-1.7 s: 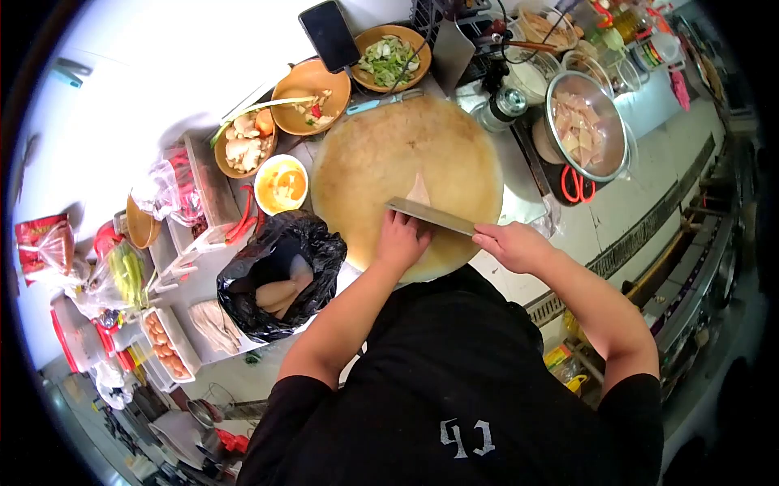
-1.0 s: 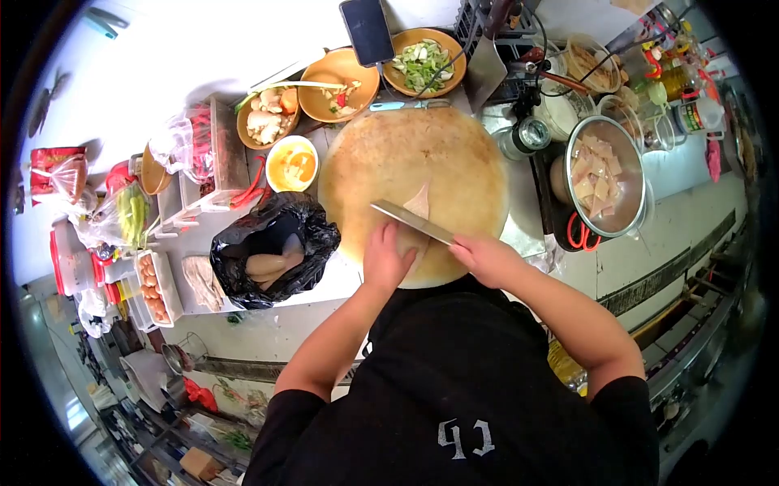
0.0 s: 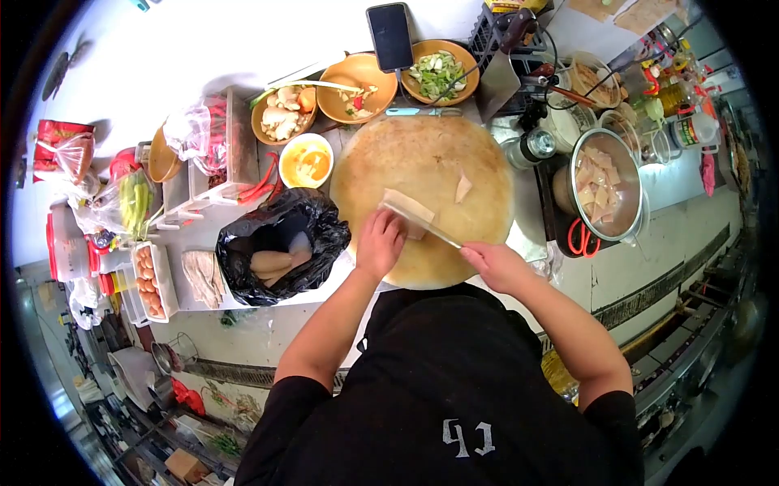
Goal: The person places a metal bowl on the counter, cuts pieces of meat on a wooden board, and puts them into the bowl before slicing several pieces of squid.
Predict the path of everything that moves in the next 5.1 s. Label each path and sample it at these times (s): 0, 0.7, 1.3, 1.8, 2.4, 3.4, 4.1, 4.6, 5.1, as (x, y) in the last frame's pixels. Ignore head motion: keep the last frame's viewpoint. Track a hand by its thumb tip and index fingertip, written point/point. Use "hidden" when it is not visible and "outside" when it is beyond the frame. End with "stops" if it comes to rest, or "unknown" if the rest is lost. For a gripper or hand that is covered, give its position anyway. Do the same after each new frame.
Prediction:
steel cleaver with wooden handle: (426, 227) (375, 214) (454, 255) (453, 251) (439, 227) (424, 243) (395, 243) (479, 221) (476, 229)
scored squid piece: (408, 214) (395, 229) (405, 230) (414, 226) (413, 234) (403, 230) (398, 225) (408, 220) (422, 209)
pale squid strip: hidden (403, 203) (415, 211) (398, 215) (404, 214) (397, 216) (395, 216) (401, 208) hidden
left hand: (402, 235)/(399, 221) (400, 239)/(399, 223) (401, 205)/(402, 192) (406, 247)/(393, 248) (400, 235)/(400, 219) (403, 255)/(394, 236) (402, 253)/(395, 235) (414, 244)/(398, 215) (433, 236)/(420, 201)
right hand: (464, 253)/(464, 253) (408, 237)/(422, 239) (497, 288)/(499, 280) (488, 281)/(490, 278) (472, 255)/(474, 257) (458, 269)/(463, 271) (428, 265)/(439, 269) (494, 251)/(495, 248) (506, 252)/(497, 275)

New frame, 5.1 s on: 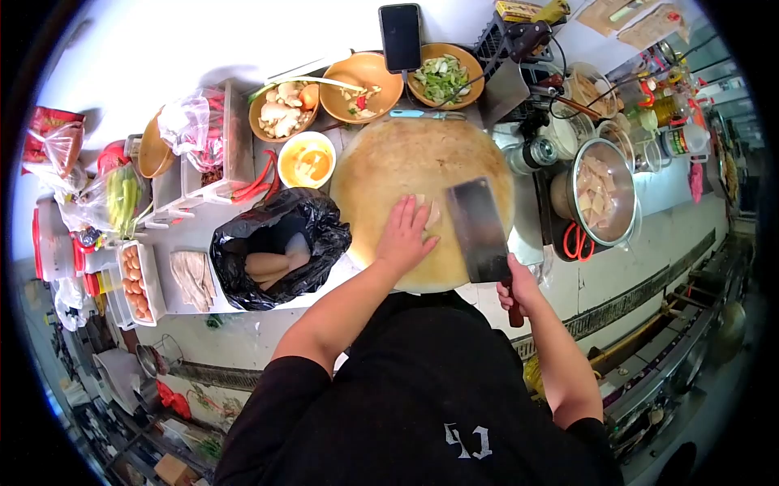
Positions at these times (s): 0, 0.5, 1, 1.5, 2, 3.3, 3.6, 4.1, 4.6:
steel cleaver with wooden handle: (478, 233) (478, 235) (632, 263) (484, 228) (461, 215) (512, 259) (504, 261) (494, 237) (489, 237)
scored squid piece: (426, 213) (460, 192) (618, 202) hidden hidden hidden hidden hidden hidden
whole squid tube: (268, 264) (268, 264) (268, 264) (268, 264) (282, 249) (414, 227) (413, 229) (409, 229) (405, 225)
left hand: (435, 239)/(423, 204) (473, 211)/(463, 187) (621, 181)/(616, 180) (310, 234)/(307, 232) (279, 258)/(275, 246) (468, 237)/(469, 228) (476, 233)/(475, 227) (474, 235)/(473, 228) (453, 238)/(456, 227)
right hand: (507, 256)/(499, 278) (500, 255)/(488, 281) (621, 310)/(592, 327) (512, 265)/(506, 277) (487, 252)/(486, 253) (520, 291)/(515, 302) (507, 291)/(506, 299) (499, 268)/(501, 276) (492, 269)/(495, 278)

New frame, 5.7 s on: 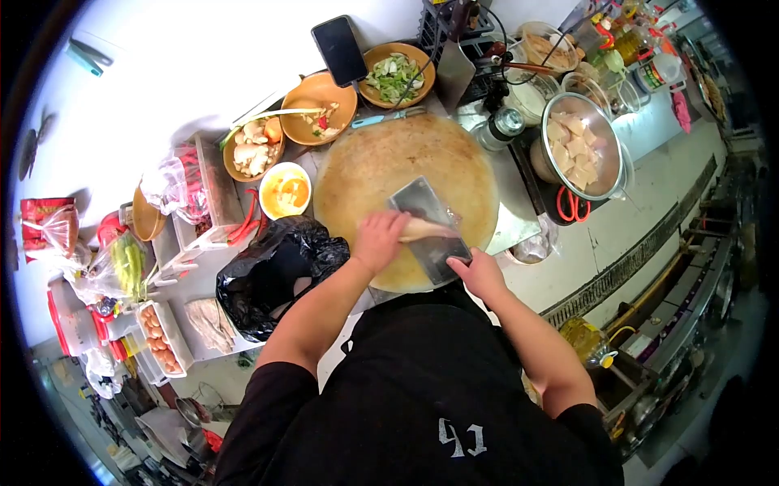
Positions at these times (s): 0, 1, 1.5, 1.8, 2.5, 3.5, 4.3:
steel cleaver with wooden handle: (433, 241) (492, 218) (452, 227) (447, 234) (480, 274) (441, 250) (430, 252)
whole squid tube: (415, 228) (366, 192) stops
squid fin piece: (452, 222) (437, 229) (429, 227) (430, 224) (436, 223) (420, 231) (429, 233)
left hand: (400, 242)/(411, 220) (442, 228)/(434, 223) (419, 236)/(421, 220) (422, 237)/(425, 221) (426, 221)/(429, 213) (422, 250)/(420, 237) (420, 253)/(420, 243)
right hand: (451, 262)/(468, 260) (508, 267)/(518, 258) (484, 262)/(479, 265) (474, 270)/(471, 270) (507, 309)/(504, 306) (467, 297)/(464, 294) (453, 291)/(455, 285)

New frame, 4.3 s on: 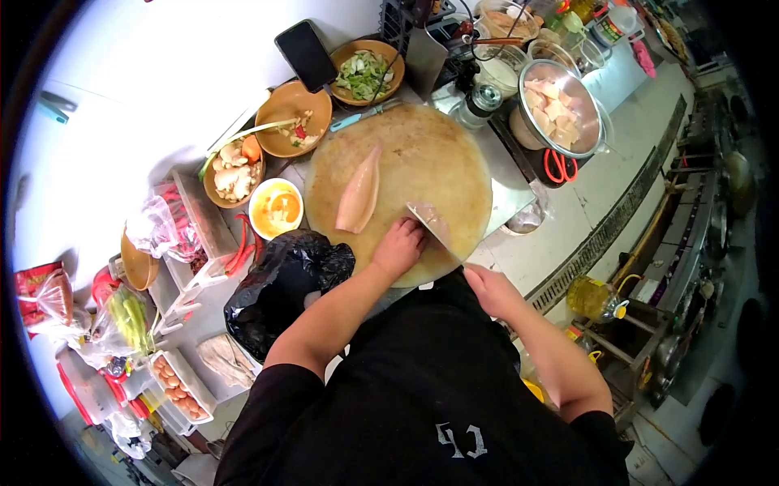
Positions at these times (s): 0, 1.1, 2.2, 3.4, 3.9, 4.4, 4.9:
steel cleaver with wooden handle: (436, 239) (606, 159) (462, 208) (431, 223) (418, 213) (431, 222) (399, 210)
whole squid tube: (359, 193) (359, 193) (372, 198) (392, 219) (400, 214) (399, 229) (401, 222)
squid fin piece: (428, 221) (566, 102) hidden hidden hidden hidden hidden
left hand: (424, 242)/(422, 233) (574, 100)/(553, 77) (354, 194)/(352, 187) (337, 175)/(333, 178) (549, 205)/(546, 200) (386, 240)/(388, 221) (383, 232)/(385, 211)
right hand: (467, 273)/(466, 266) (625, 198)/(617, 238) (505, 243)/(506, 267) (472, 243)/(470, 248) (472, 245)/(463, 243) (469, 242)/(471, 256) (441, 234)/(445, 245)

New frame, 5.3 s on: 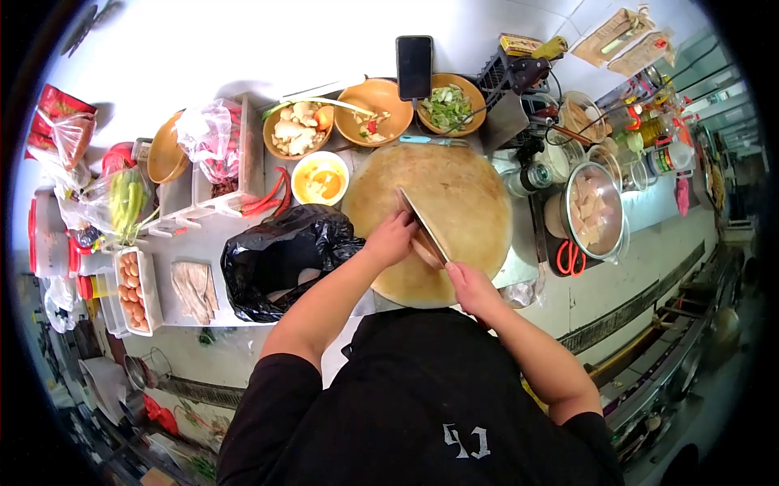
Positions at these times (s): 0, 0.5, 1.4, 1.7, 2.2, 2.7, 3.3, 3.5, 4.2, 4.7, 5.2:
steel cleaver with wooden handle: (426, 230) (411, 205) (444, 249) (428, 230) (454, 256) (492, 255) (491, 264) (477, 268) (479, 263) (474, 262) (464, 259)
whole squid tube: (422, 242) (423, 238) (430, 247) (430, 237) (438, 214) (451, 222) (447, 253) stops
pointed squid half: hidden hidden hidden hidden (399, 219) (381, 203) stops
left hand: (408, 243)/(417, 223) (411, 244)/(418, 225) (417, 264)/(427, 247) (419, 265)/(429, 248) (389, 238)/(399, 225) (444, 218)/(436, 210) (429, 252)/(435, 248) (436, 259)/(442, 252) (445, 265)/(450, 255) (444, 269)/(446, 256) (436, 269)/(440, 256)
right hand: (449, 265)/(447, 273) (436, 239)/(436, 252) (468, 285)/(469, 288) (449, 262)/(450, 265) (479, 288)/(478, 289) (510, 298)/(502, 299) (512, 303)/(505, 303) (501, 299)/(496, 297) (510, 295)/(511, 295) (504, 291)/(506, 293) (494, 288)/(496, 291)

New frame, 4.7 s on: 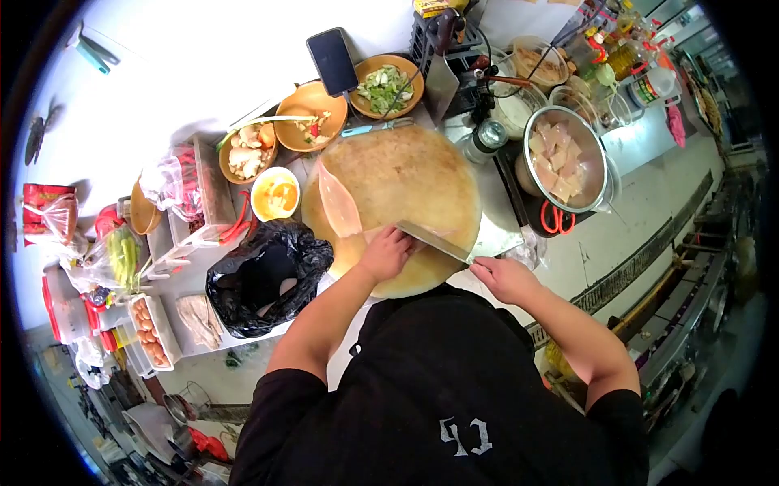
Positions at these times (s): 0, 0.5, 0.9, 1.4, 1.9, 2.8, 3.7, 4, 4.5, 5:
steel cleaver with wooden handle: (436, 243) (424, 242) (417, 243) (408, 245) (400, 250) (381, 257) (374, 263) (370, 266) (364, 265) (368, 271)
whole squid tube: (415, 239) (411, 237) (410, 236) (401, 235) (391, 238) (382, 240) (375, 243) stops
left hand: (412, 254)/(414, 241) (404, 256)/(406, 242) (401, 255)/(399, 243) (392, 256)/(389, 245) (384, 260)/(383, 249) (369, 267)/(369, 258) (363, 269)/(364, 258) (362, 270)/(361, 260) stops

